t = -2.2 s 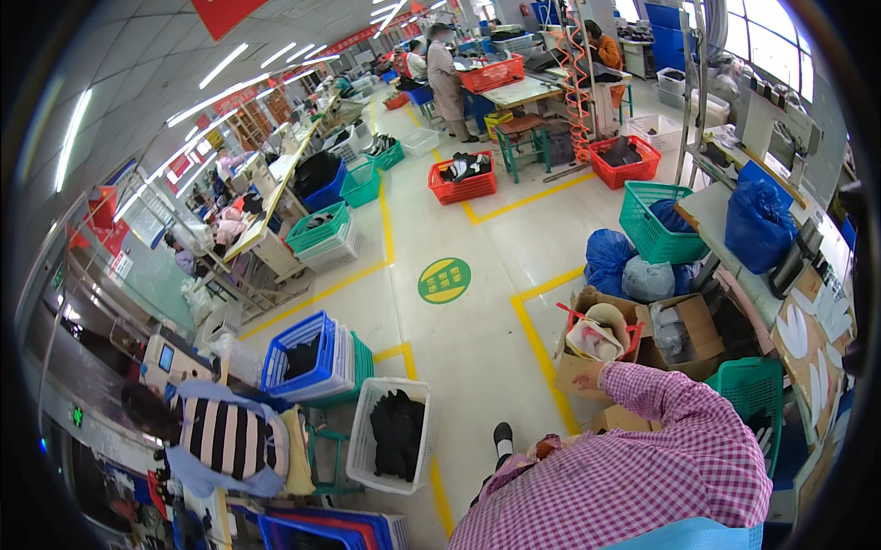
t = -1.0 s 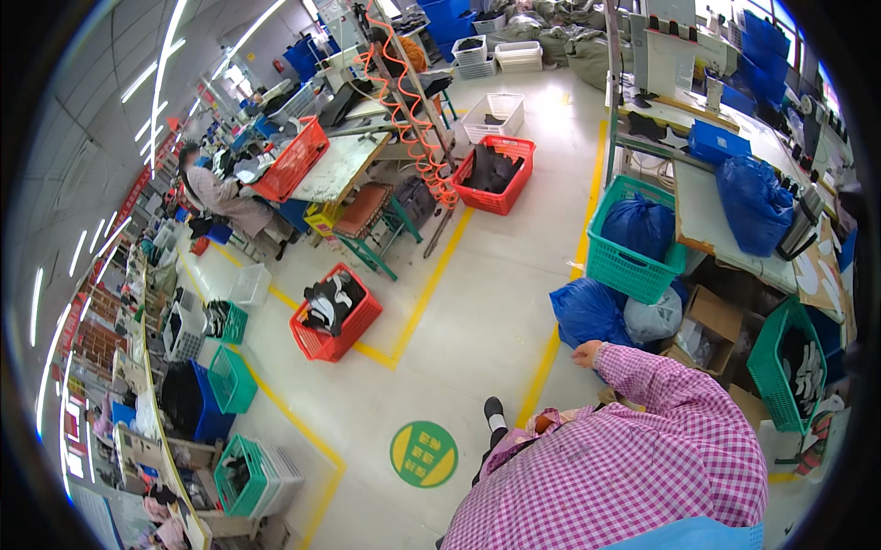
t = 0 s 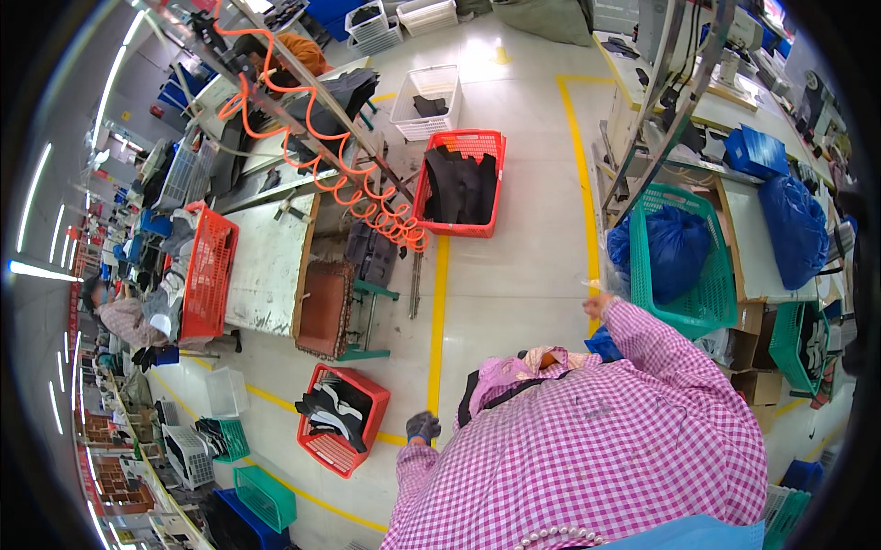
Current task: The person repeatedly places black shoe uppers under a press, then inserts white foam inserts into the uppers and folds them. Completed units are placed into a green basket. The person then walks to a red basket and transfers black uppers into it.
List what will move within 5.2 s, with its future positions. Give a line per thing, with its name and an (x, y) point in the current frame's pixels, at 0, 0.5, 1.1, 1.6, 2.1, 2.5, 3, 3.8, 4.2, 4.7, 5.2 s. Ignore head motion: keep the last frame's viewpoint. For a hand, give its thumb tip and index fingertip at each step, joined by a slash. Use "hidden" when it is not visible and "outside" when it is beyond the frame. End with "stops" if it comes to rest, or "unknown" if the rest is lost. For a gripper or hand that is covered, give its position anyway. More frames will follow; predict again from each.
red plastic basket: (461, 184) (461, 184) (461, 184) (458, 186) (480, 170) (512, 198) (582, 315) (648, 508) (686, 526) (750, 490) (796, 460)
stack of black shoe uppers: (452, 187) (452, 187) (452, 187) (446, 182) (462, 169) (486, 196) (547, 306) (649, 484) (690, 507) (746, 483) (791, 453)
small bunch of black shoe uppers: hidden (485, 190) (485, 190) (484, 192) (504, 182) (537, 206) (579, 361) (618, 535) (658, 548) (734, 515) (784, 483)
left hand: (430, 415)/(433, 415) (415, 360)/(417, 359) (426, 326)/(426, 335) (428, 282)/(428, 292) (408, 258)/(409, 255) (437, 208)/(439, 216) (515, 266)/(520, 259) (647, 440)/(655, 428) (688, 464)/(694, 454) (733, 441)/(734, 432) (776, 418)/(779, 410)
right hand: (583, 312)/(583, 307) (542, 241)/(546, 240) (502, 212)/(519, 211) (498, 214)/(500, 214) (524, 192)/(529, 191) (550, 222)/(558, 221) (569, 405)/(584, 397) outside outside (715, 541)/(716, 540) (771, 508)/(772, 507)

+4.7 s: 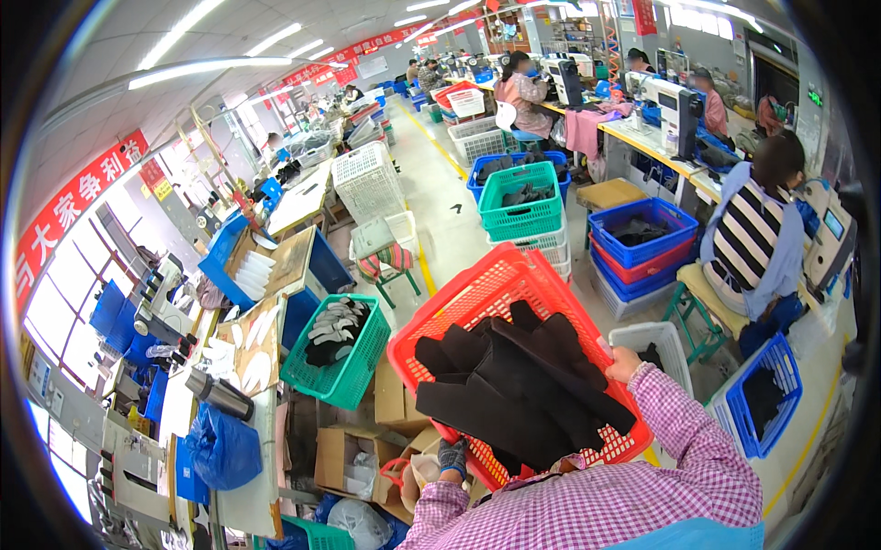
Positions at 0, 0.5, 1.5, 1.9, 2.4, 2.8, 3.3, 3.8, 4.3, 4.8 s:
red plastic basket: (518, 368) (470, 269) (402, 194) (416, 186) (411, 198) (400, 210) (376, 225) (371, 233) stops
green stool with gray seat: (379, 252) (379, 252) (379, 252) (374, 248) (376, 256) (380, 264) (384, 279) (381, 272) (390, 258) (390, 258)
stack of black shoe uppers: (504, 399) (461, 301) (397, 209) (408, 192) (402, 204) (393, 215) (366, 230) (362, 237) stops
small bunch of black shoe uppers: (562, 366) (504, 266) (423, 185) (433, 179) (424, 189) (412, 201) (387, 217) (383, 228) (385, 230) (391, 235)
left hand: (465, 437)/(456, 434) (433, 347)/(425, 342) (385, 238)/(380, 242) (389, 239)/(378, 237) (390, 239)/(383, 238) (393, 249)/(392, 250) (405, 263)/(405, 264) (402, 255)/(403, 257) (360, 237)/(353, 236) (359, 240)/(348, 246)
right hand: (607, 373)/(607, 362) (538, 264)/(538, 257) (446, 174)/(440, 175) (447, 168)/(445, 170) (435, 176)/(433, 179) (422, 187)/(422, 190) (398, 209)/(396, 211) (392, 219)/(396, 223) (385, 225)/(387, 226) (386, 238)/(399, 229)

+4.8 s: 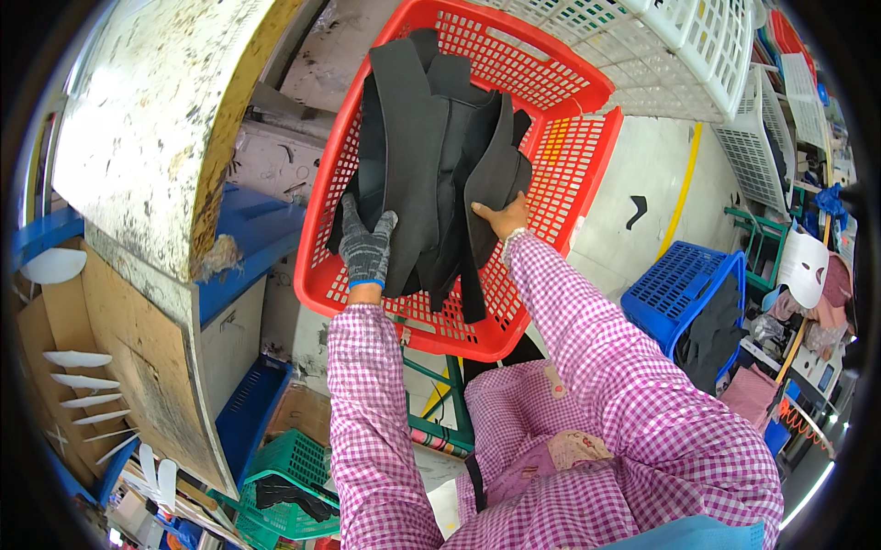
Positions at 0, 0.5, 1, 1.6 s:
stack of black shoe uppers: (413, 165) (399, 180) (367, 186) (377, 211)
small bunch of black shoe uppers: (493, 190) (499, 195) (537, 169) (409, 186)
left hand: (390, 216)/(343, 197) (380, 217)/(371, 211) (357, 229)/(345, 222) (366, 231)/(360, 221)
right hand: (474, 209)/(523, 195) (489, 222)/(522, 218) (558, 198)/(561, 192) (426, 212)/(432, 201)

